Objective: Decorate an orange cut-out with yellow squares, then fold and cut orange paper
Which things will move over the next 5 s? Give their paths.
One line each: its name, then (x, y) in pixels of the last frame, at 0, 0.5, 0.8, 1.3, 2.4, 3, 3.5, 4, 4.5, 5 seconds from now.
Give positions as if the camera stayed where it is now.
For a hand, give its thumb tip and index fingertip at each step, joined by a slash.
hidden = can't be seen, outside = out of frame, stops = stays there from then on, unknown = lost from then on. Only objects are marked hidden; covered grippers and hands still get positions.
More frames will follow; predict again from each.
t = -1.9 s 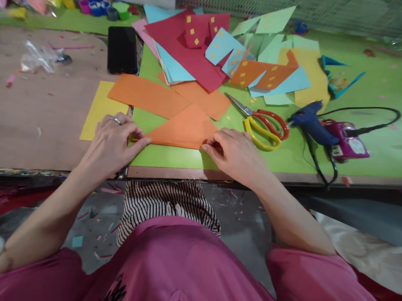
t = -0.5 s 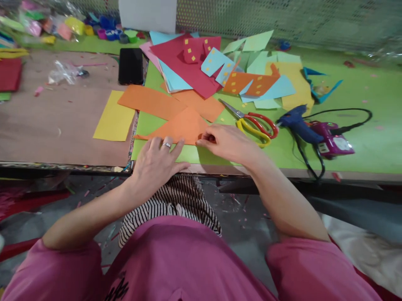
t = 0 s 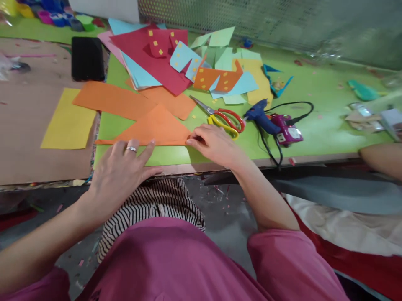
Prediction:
left hand: (159, 166)/(153, 141) (158, 166)/(153, 141) (157, 165)/(154, 142) (147, 149)/(144, 151) (157, 142)/(154, 142) (164, 147)/(162, 150) (161, 145)/(158, 150) (159, 142)/(157, 143) (161, 149)/(179, 148) (152, 144)/(162, 142)
right hand: (187, 140)/(191, 144) (192, 145)/(196, 148) (193, 145)/(199, 149) (183, 146)/(184, 148) (195, 144)/(196, 146) (193, 147)/(193, 149) (192, 147)/(194, 150) (194, 144)/(196, 146) (210, 146)/(200, 142) (191, 161)/(184, 144)

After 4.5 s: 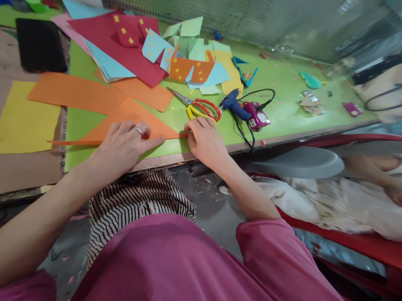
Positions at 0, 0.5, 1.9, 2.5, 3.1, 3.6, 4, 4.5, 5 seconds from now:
left hand: (142, 143)/(161, 140) (132, 137)/(142, 135) (148, 155)/(151, 137) (149, 156)/(150, 139) (149, 155)/(152, 138) (98, 149)/(113, 139) (91, 154)/(107, 138) (142, 170)/(126, 135) (128, 174)/(85, 137)
right hand: (191, 135)/(181, 132) (175, 151)/(166, 136) (174, 149)/(166, 136) (163, 155)/(159, 137) (158, 153)/(157, 135) (155, 151)/(155, 134) (155, 151)/(154, 135) (150, 156)/(151, 135) (147, 156)/(150, 135)

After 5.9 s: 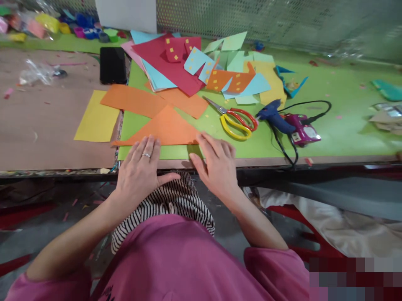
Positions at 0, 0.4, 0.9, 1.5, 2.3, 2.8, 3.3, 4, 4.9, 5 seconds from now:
orange folded paper triangle: (168, 129) (165, 128) (167, 130) (157, 132) (164, 151) (171, 158) (178, 143) (186, 145) (192, 167) (192, 167)
left hand: (178, 175)/(158, 138) (165, 169)/(162, 137) (144, 177)/(133, 139) (157, 158)/(168, 148) (150, 164)/(160, 160) (139, 142)/(144, 135) unknown
right hand: (189, 155)/(192, 135) (153, 171)/(161, 146) (201, 158)/(205, 141) (191, 161)/(191, 155) (178, 173)/(175, 153) (188, 156)/(172, 151) (177, 167)/(159, 168) (176, 147)/(183, 139) (182, 134)/(185, 149) (182, 134)/(186, 149)

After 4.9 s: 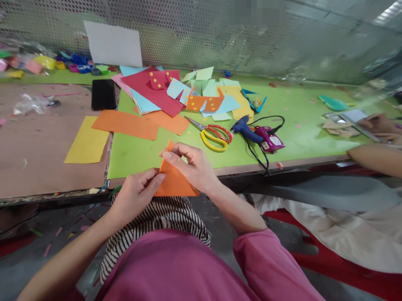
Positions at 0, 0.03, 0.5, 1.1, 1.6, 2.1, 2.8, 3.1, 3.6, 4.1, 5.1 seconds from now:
orange folded paper triangle: (174, 179) (174, 179) (174, 175) (161, 166) (138, 167) (139, 165) (152, 165) (155, 165) (149, 165) (150, 161) (135, 158)
left hand: (163, 174)/(152, 189) (164, 174)/(152, 189) (165, 174)/(161, 184) (153, 168)/(153, 171) (141, 166)/(141, 170) (140, 167)/(136, 168) (145, 168)/(145, 167) (133, 158)/(142, 159) (124, 158)/(134, 160) (125, 153)/(131, 159) (157, 168)/(155, 168)
right hand: (161, 152)/(166, 163) (161, 151)/(167, 163) (162, 147)/(173, 161) (164, 154)/(160, 147) (152, 181)/(153, 165) (183, 155)/(176, 161) (191, 151)/(187, 153) (193, 151)/(191, 153) (190, 152)/(187, 156) (187, 150)/(184, 156) (163, 165)/(167, 165)

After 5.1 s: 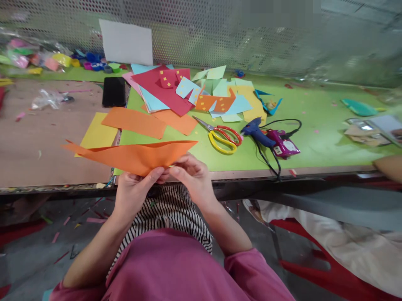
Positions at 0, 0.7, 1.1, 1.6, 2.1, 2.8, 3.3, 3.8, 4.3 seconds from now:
orange folded paper triangle: (142, 156) (152, 155) (152, 155) (164, 149) (181, 143) (145, 135) (131, 121) (148, 125) hidden
scissors with red and yellow handles: (220, 135) (220, 135) (220, 135) (220, 135) (220, 135) (217, 135) (208, 184) (194, 197) (189, 195)
left hand: (163, 167)/(161, 167) (169, 170)/(165, 168) (159, 173)/(155, 172) (158, 168)/(148, 132) unknown
right hand: (170, 164)/(173, 165) (184, 152)/(187, 168) (213, 139)/(201, 146) (176, 157)/(178, 158) (184, 152)/(188, 150) (227, 143)/(224, 132) (204, 199)/(196, 184) (198, 219)/(181, 201) (187, 216)/(178, 198)

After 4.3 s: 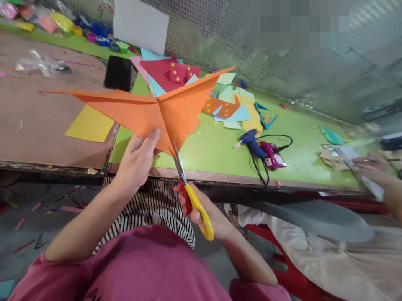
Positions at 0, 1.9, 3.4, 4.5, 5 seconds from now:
orange folded paper triangle: hidden (162, 124) (172, 132) (177, 140) hidden
scissors with red and yellow handles: (190, 192) (189, 192) (192, 187) (194, 185) (193, 181)
right hand: (188, 213)/(174, 194) (185, 208)/(175, 196) (189, 203)/(178, 194) (189, 198)/(179, 191) (187, 194)/(178, 188)

